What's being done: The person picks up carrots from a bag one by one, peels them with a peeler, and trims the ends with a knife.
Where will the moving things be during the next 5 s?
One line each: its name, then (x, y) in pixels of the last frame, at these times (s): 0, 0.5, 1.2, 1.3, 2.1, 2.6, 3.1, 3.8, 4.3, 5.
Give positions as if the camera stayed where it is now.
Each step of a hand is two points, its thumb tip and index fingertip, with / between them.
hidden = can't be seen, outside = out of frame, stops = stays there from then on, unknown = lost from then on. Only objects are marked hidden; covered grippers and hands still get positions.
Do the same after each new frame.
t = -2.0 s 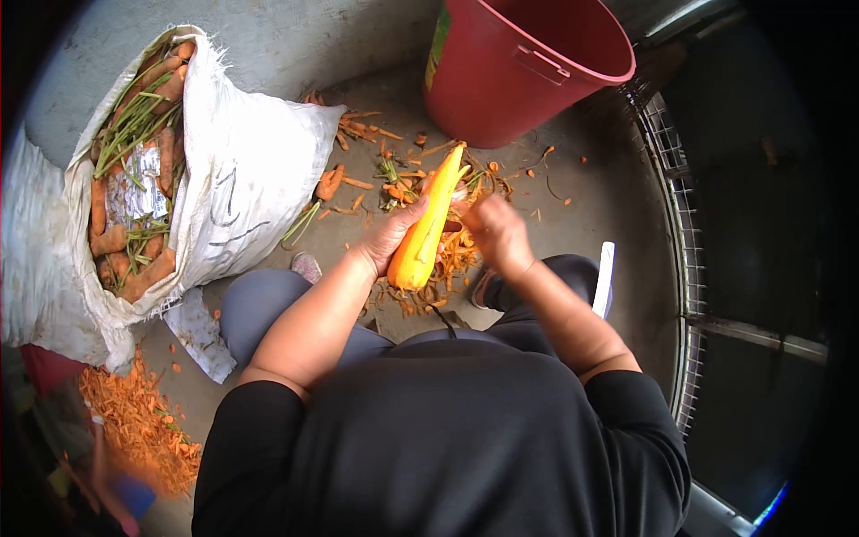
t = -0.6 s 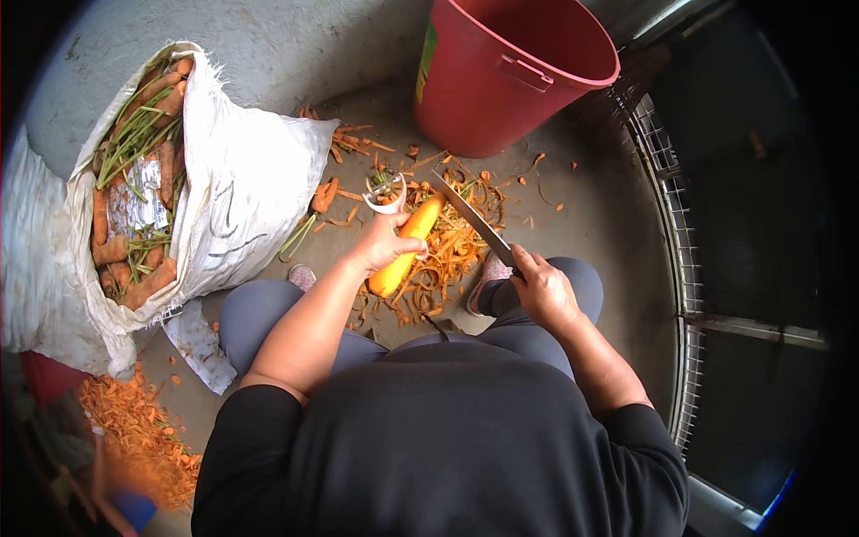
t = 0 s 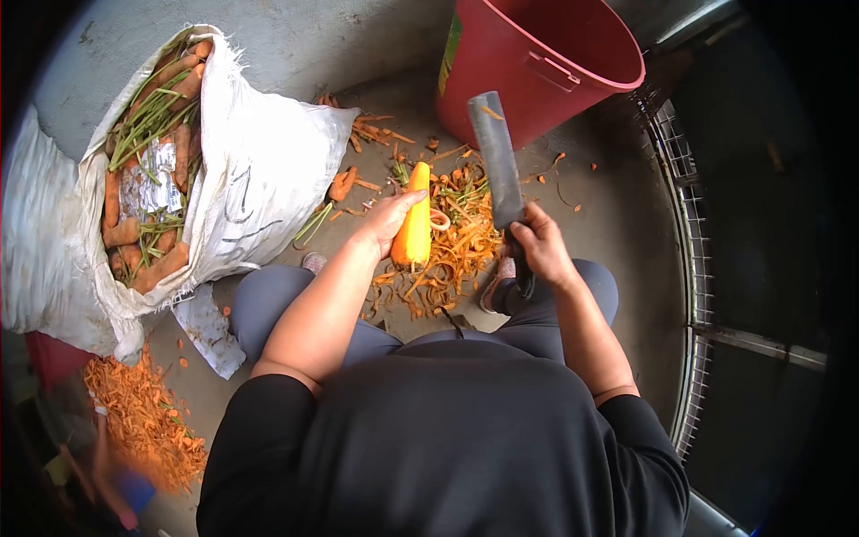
tapered peeled carrot: (415, 219) (411, 211) (419, 230) (422, 238) (462, 215) (448, 204) (440, 216) (446, 198) (425, 205) (420, 202)
large knife with black handle: (499, 175) (397, 217) (400, 212) (402, 209) (476, 159) (471, 157) (468, 174) (500, 165) (490, 176) (473, 195)
pink Y-shaped peeler: (438, 220) (435, 217) (443, 215) (442, 214) (427, 205) (409, 182) (402, 207) (413, 187) (395, 202) (394, 198)
left hand: (424, 192)/(429, 201) (419, 188)/(425, 197) (410, 188)/(440, 211) (408, 189)/(437, 206) (454, 253)/(453, 218) (436, 231)/(413, 212) (430, 251)/(415, 232) (440, 235)/(440, 211) (422, 241)/(418, 212) (424, 235)/(422, 214)
right hand: (507, 220)/(507, 224) (443, 252)/(465, 248) (438, 268)/(465, 236) (431, 260)/(467, 230) (494, 223)/(492, 220) (475, 193)/(484, 223) (476, 190)/(476, 225) (498, 218)/(507, 207) (493, 245)/(494, 234) (491, 246)/(495, 243)

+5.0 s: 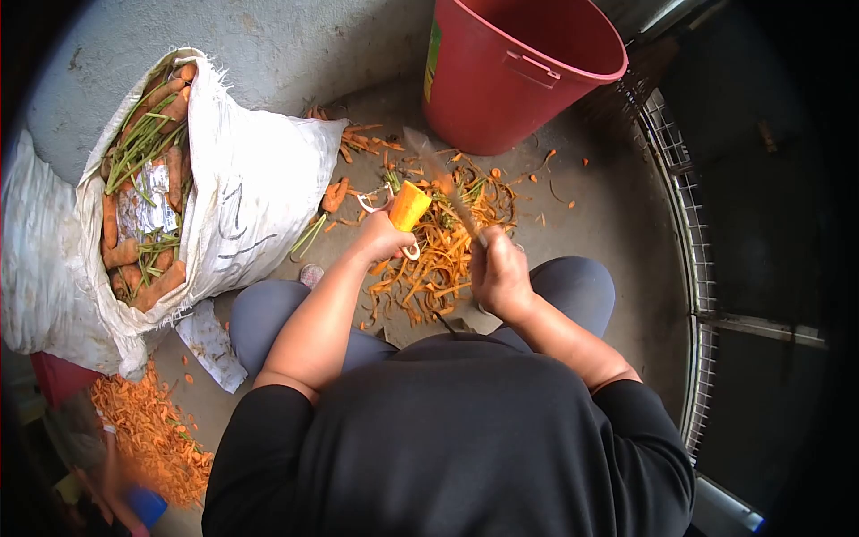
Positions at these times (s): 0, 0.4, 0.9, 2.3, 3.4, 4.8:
tapered peeled carrot: (407, 209) (406, 214) (404, 217) (400, 211) (401, 209) (400, 232)
large knife with black handle: (454, 199) (447, 214) (447, 210) (435, 185) (441, 218) (445, 237)
pink Y-shaped peeler: (381, 207) (385, 199) (377, 207) (381, 215) (412, 242) (391, 220)
left hand: (412, 241)/(410, 221) (413, 238)/(414, 216) (416, 232)/(411, 223) (412, 231)/(406, 230) (416, 230)/(411, 233) (421, 243)/(415, 246)
right hand: (476, 248)/(480, 245) (464, 248)/(467, 247) (472, 250)/(478, 247) (469, 239)/(478, 240) (467, 254)/(476, 254) (474, 278)/(480, 278)

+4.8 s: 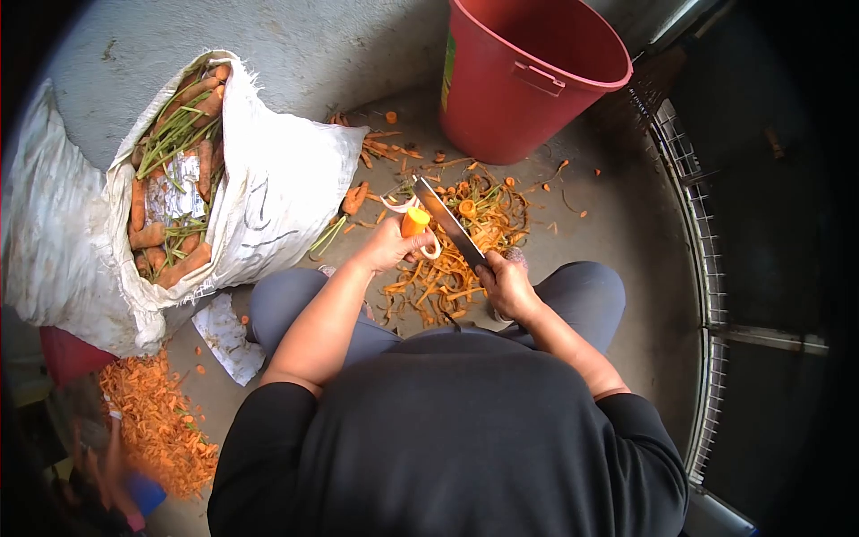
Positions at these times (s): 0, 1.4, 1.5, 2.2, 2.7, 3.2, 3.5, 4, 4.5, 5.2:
thick carrot with stem: (184, 264) (184, 264) (184, 264) (187, 263) (338, 229) (388, 211) (402, 189) (416, 196) (426, 208) (432, 211)
large knife with black handle: (455, 231) (599, 249) (625, 279) (613, 296) (620, 272) stops
pink Y-shaped peeler: (405, 212) (149, 199) (178, 211) (191, 221) (335, 111) (509, 171) (498, 186) (434, 226) (446, 205) (506, 146)
left hand: (433, 233)/(427, 237) (173, 226)/(173, 223) (192, 249)/(189, 245) (194, 269)/(183, 250) (324, 205)/(318, 166) (369, 173)/(394, 186) (398, 182)/(412, 186) (404, 184)/(428, 193) (415, 190)/(439, 198) (421, 196)/(443, 203)
right hand: (481, 268)/(487, 269) (574, 297)/(610, 263) (593, 314)/(627, 290) (592, 318)/(628, 305) (445, 206)/(444, 180) (508, 180)/(503, 189) (507, 209)/(506, 210) (466, 225)/(460, 204) (454, 147)/(470, 153) (537, 112)/(545, 118)

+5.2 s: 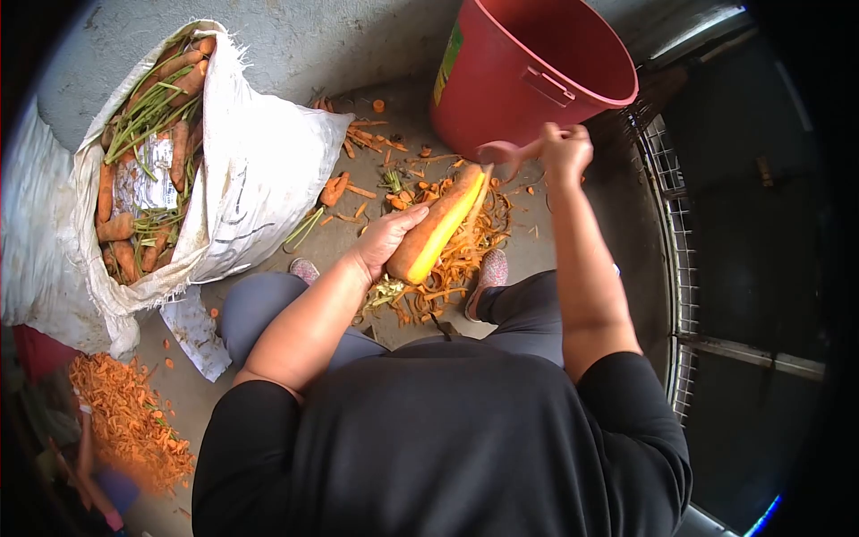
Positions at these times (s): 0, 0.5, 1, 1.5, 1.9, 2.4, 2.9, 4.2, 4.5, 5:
thick carrot with stem: (438, 226) (431, 234) (436, 234) (436, 228) (442, 179) (432, 212) (433, 222) (437, 241) (437, 211) (437, 236)
pink Y-shaped peeler: (511, 156) (486, 174) (450, 235) (444, 246) (546, 156) (433, 241) (451, 237) (505, 163) (505, 183) (529, 153)
left hand: (424, 206)/(445, 215) (426, 206)/(446, 214) (431, 207)/(454, 214) (429, 204)/(454, 214) (440, 213)/(429, 173) (421, 192)/(447, 207) (425, 197)/(446, 212) (436, 216)/(454, 224) (442, 201)/(441, 179) (429, 203)/(449, 225)
right hand: (549, 125)/(556, 132) (514, 129)/(521, 136) (467, 169)/(481, 172) (461, 178)/(474, 182) (582, 135)/(585, 149) (454, 171)/(466, 185) (477, 168)/(490, 178) (536, 129)/(541, 139) (543, 145)/(545, 160) (564, 128)/(567, 137)

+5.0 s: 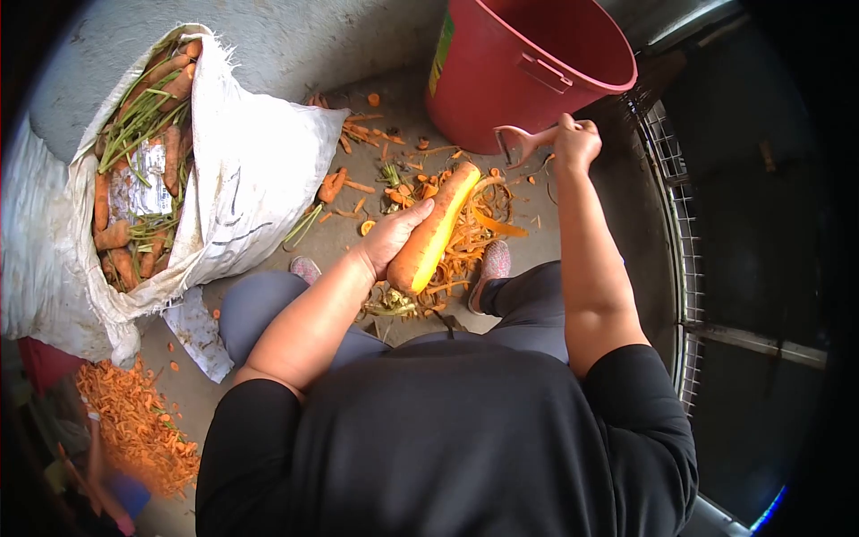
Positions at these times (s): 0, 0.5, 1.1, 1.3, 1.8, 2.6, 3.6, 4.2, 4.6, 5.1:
thick carrot with stem: (434, 230) (436, 233) (429, 229) (432, 229) (432, 227) (433, 231) (431, 233) (434, 224) (438, 228) (453, 213)
large knife with black handle: (610, 279) (610, 279) (610, 279) (610, 279) (610, 279) (610, 279) (610, 279) (610, 279) (610, 279) (627, 276)
pink Y-shaped peeler: (528, 141) (521, 144) (520, 152) (441, 262) (440, 264) (508, 149) (523, 161) (473, 209) (456, 226) (422, 191)
left hand: (424, 196)/(446, 218) (431, 200)/(452, 219) (424, 200)/(448, 213) (425, 200)/(450, 214) (428, 199)/(451, 211) (426, 202)/(445, 206) (426, 200)/(453, 227) (438, 218)/(455, 207) (450, 233)/(458, 213) (447, 244)/(453, 208)
right hand: (562, 114)/(566, 124) (559, 111)/(563, 121) (556, 120)/(558, 131) (462, 184)/(475, 195) (455, 192)/(469, 203) (545, 118)/(548, 130) (554, 131)/(556, 140) (483, 216)/(495, 212) (527, 289)/(549, 257) (598, 319)/(600, 303)

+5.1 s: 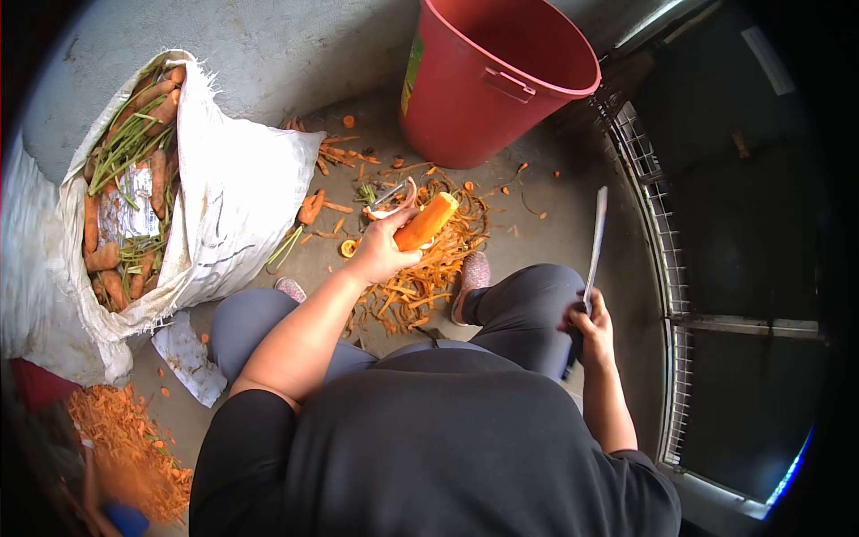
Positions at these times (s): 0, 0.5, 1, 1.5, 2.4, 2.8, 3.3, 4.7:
thick carrot with stem: (424, 224) (419, 224) (416, 224) (401, 220) (374, 221) (377, 243) (383, 234) (401, 231)
large knife with black handle: (593, 266) (445, 167) (426, 170) (415, 182) (335, 229) (341, 208) (351, 185) (415, 179)
pink Y-shaped peeler: (395, 205) (391, 205) (394, 207) (402, 214) (400, 227) hidden hidden (364, 229)
left hand: (421, 253)/(425, 219) (410, 246)/(413, 210) (406, 246)/(411, 208) (387, 237)/(404, 203) (377, 195)/(389, 207) (370, 197)/(383, 205) (367, 191)/(387, 203) (381, 261)/(378, 244)
right hand: (573, 314)/(575, 298) (446, 223)/(458, 207) (435, 218)/(450, 217) (431, 211)/(437, 237) (384, 267)/(405, 239) (406, 263)/(399, 203) (383, 253)/(405, 205) (423, 203)/(433, 224)

